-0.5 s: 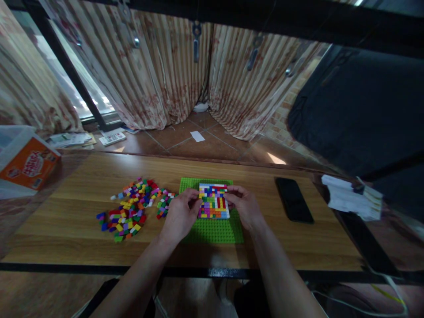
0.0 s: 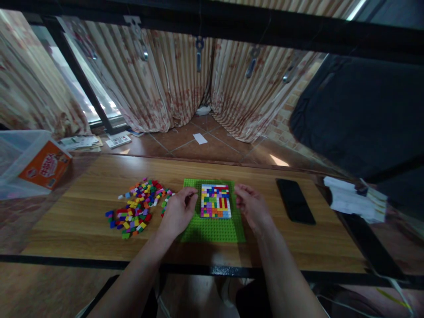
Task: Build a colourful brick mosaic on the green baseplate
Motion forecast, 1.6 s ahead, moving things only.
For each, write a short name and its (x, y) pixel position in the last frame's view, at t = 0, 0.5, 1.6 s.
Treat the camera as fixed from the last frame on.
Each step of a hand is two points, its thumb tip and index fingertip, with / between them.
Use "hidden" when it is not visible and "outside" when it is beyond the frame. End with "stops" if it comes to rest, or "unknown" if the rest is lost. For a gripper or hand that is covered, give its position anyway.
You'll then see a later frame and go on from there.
left hand: (195, 196)/(198, 195) (165, 190)/(171, 186) (148, 202)/(161, 197)
right hand: (234, 188)/(236, 189) (244, 181)/(246, 182) (237, 184)/(240, 184)

